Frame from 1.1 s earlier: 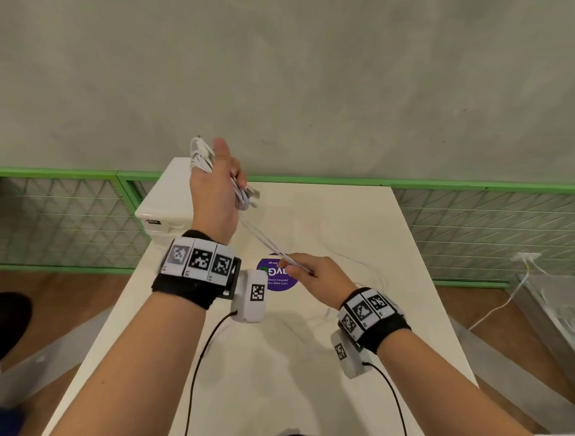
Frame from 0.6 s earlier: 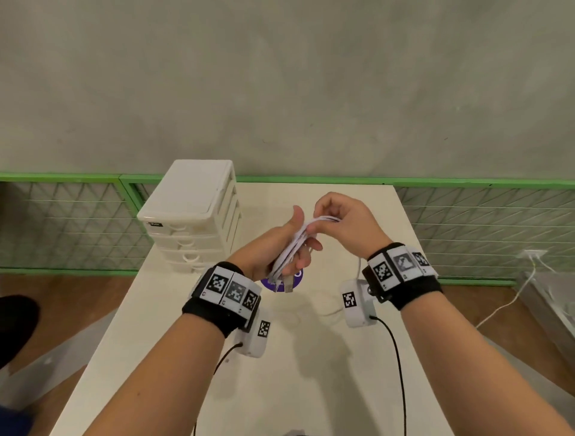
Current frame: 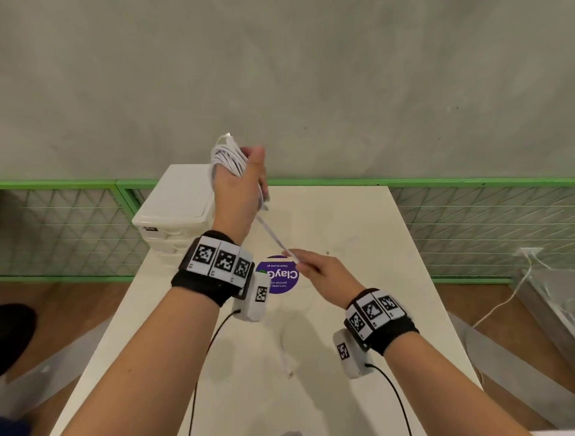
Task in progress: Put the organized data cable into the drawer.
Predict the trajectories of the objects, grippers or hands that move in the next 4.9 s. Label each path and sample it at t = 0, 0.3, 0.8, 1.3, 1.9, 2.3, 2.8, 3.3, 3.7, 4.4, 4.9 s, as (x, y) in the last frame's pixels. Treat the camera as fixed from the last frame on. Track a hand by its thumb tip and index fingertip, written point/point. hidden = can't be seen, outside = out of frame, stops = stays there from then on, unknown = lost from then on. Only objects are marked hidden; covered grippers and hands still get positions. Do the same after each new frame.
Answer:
white data cable: (235, 169) (282, 243) (296, 224) (248, 186) (297, 264) (284, 264) (207, 258) (213, 246) (209, 248) (173, 261) (176, 282)
translucent plastic drawer: (175, 258) (175, 258) (175, 258) (175, 258) (175, 258) (175, 258) (175, 258) (193, 260) (184, 274) (160, 298) (163, 289)
left hand: (256, 147)/(253, 160) (298, 210)/(291, 250) (302, 187)/(306, 218) (288, 191)/(277, 193) (330, 236)/(320, 264) (294, 208)/(295, 264) (196, 228)/(209, 239) (192, 262)/(188, 263) (180, 285)/(182, 288) (149, 311)/(144, 327) (169, 296)/(165, 272)
right hand: (298, 262)/(283, 253) (295, 236)/(296, 232) (320, 247)/(315, 254) (287, 278)/(284, 279) (294, 245)/(287, 225) (288, 234)/(287, 227) (194, 219)/(196, 224) (190, 219)/(197, 210) (189, 219)/(198, 209) (162, 227)/(171, 227) (187, 255)/(183, 271)

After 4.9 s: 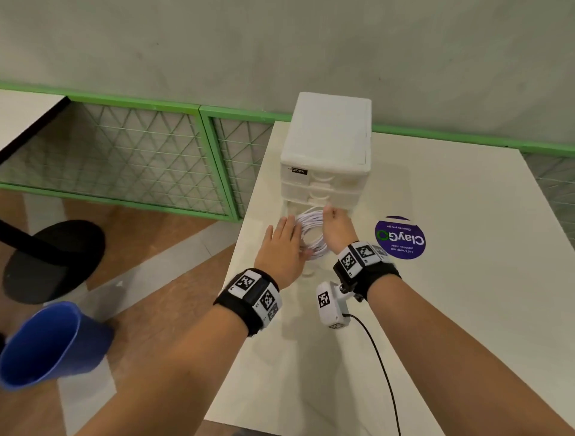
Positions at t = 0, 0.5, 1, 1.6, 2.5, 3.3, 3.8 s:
white data cable: (312, 233) (316, 226) (312, 236) (318, 223) (320, 211) hidden hidden
translucent plastic drawer: (309, 239) (309, 239) (309, 239) (318, 230) (319, 218) (315, 209) (318, 211)
left hand: (307, 247)/(297, 219) (314, 245)/(303, 220) (290, 149)/(271, 143) (311, 147)/(286, 137) (310, 146)/(290, 140) (313, 146)/(296, 141) (310, 146)/(284, 140)
right hand: (327, 205)/(318, 221) (323, 245)/(328, 220) (313, 273)/(329, 225) (321, 247)/(331, 219) (340, 250)/(328, 227) (326, 210)/(328, 226) (342, 243)/(339, 248)

